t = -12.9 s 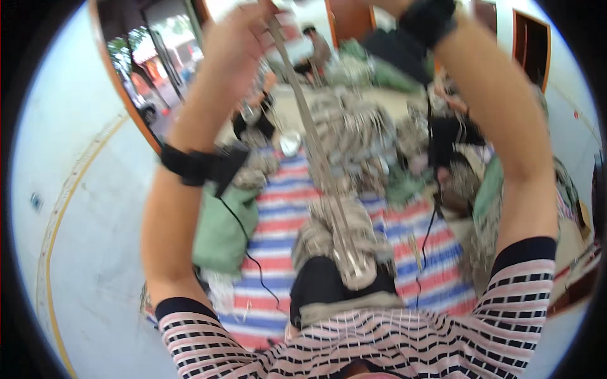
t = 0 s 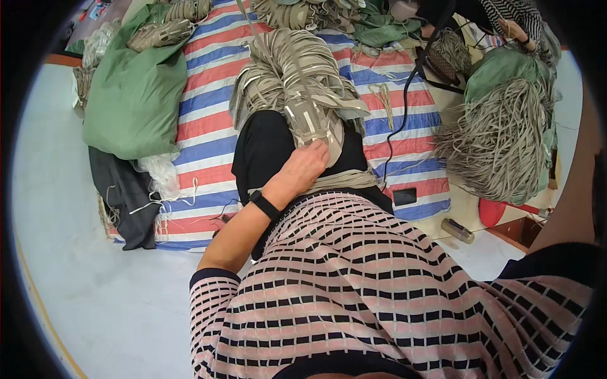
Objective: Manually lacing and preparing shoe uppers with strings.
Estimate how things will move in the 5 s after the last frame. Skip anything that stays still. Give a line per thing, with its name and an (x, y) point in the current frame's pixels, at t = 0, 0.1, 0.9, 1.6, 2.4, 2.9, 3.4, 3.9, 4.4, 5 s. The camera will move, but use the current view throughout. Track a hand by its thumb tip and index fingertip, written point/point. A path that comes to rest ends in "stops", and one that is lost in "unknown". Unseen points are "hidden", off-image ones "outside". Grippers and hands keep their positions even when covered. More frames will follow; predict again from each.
beige flat shoelace: (298, 71) (300, 75) (318, 66) outside (263, 23) (329, 61) (305, 128) (309, 126) (301, 124) (299, 137)
left hand: (317, 167)/(324, 156) (319, 169)/(324, 159) (323, 169)/(328, 159) (325, 156)/(325, 151) (311, 146)/(316, 137) (330, 101)/(334, 103) (162, 141)/(161, 146) (143, 181)/(148, 179) (260, 127)/(263, 130) (294, 135)/(292, 132)

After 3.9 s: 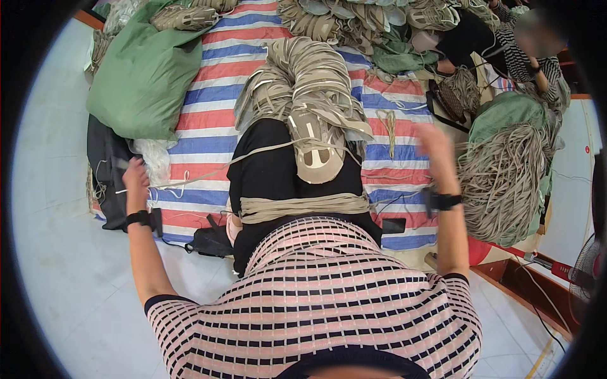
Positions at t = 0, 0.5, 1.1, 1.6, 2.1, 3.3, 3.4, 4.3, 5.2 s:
beige flat shoelace: (308, 140) (302, 137) (299, 150) (300, 152) (302, 152) (335, 115) (341, 118) (298, 137) (313, 150)
left hand: (132, 165)/(137, 163) (262, 132)/(263, 136) (294, 147)/(292, 144) (291, 145)/(291, 146) (294, 150)/(290, 151) (305, 148)/(301, 141) (303, 145)/(302, 139) (285, 136)/(283, 135) (316, 195)/(324, 164)
right hand: (425, 128)/(417, 126) (358, 108)/(356, 109) (310, 131)/(307, 127) (312, 143)/(305, 140) (309, 144)/(302, 142) (436, 52)/(425, 42) (481, 55)/(474, 44) (321, 135)/(319, 129) (330, 147)/(336, 139)

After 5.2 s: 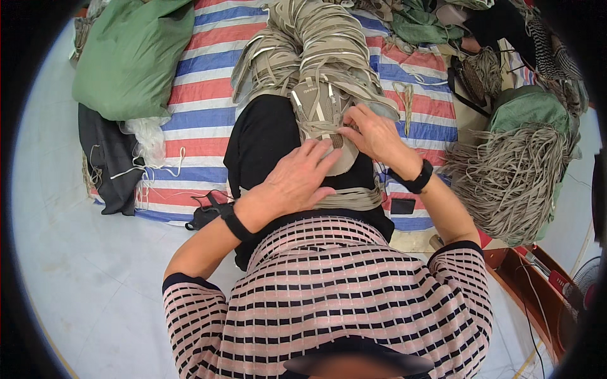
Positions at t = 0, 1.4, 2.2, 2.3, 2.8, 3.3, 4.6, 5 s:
beige flat shoelace: (324, 129) (374, 119) (326, 127) (324, 122) (336, 114) (337, 117) (327, 124) (329, 126)
beige shoe upper: (323, 128) (330, 125) (316, 122) (316, 122) (319, 130) (314, 131) stops
left hand: (326, 182)/(337, 149) (324, 107)/(315, 99) (170, 156)/(159, 161) (182, 160)/(166, 162) (333, 106)/(341, 106) (338, 102)/(337, 102) (317, 118)/(314, 113) (321, 119)/(325, 112)
right hand: (345, 127)/(352, 118) (554, 174)/(553, 170) (484, 139)/(498, 122) (453, 126)/(459, 107) (352, 110)/(357, 110) (350, 115)/(353, 119) (344, 126)/(341, 126) (341, 127)/(338, 131)

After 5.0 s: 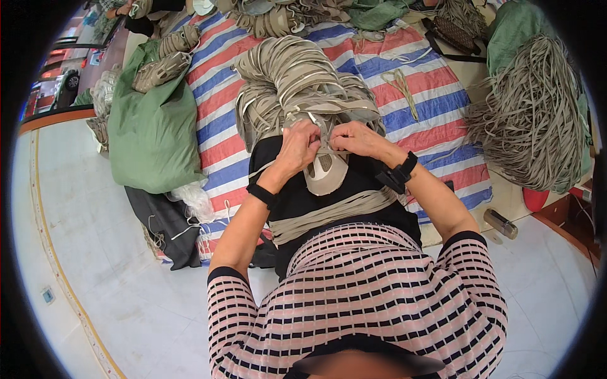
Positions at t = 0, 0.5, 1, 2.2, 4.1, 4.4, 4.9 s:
beige flat shoelace: (325, 147) (327, 147) (321, 148) (265, 155) (282, 141) (264, 169) (310, 144)
beige shoe upper: (323, 157) (328, 157) (329, 157) (332, 152) (327, 147) (329, 141) (329, 141)
left hand: (317, 143)/(317, 136) (321, 145)/(321, 137) (308, 134)/(309, 132) (157, 171)/(161, 171) (136, 199)/(135, 193) (154, 228)/(163, 233) (173, 223)/(172, 216)
right hand: (335, 143)/(336, 147) (331, 143)/(334, 147) (335, 141)/(324, 129) (326, 142)/(324, 140) (314, 149)/(310, 144) (311, 146)/(310, 151) (512, 84)/(509, 77)

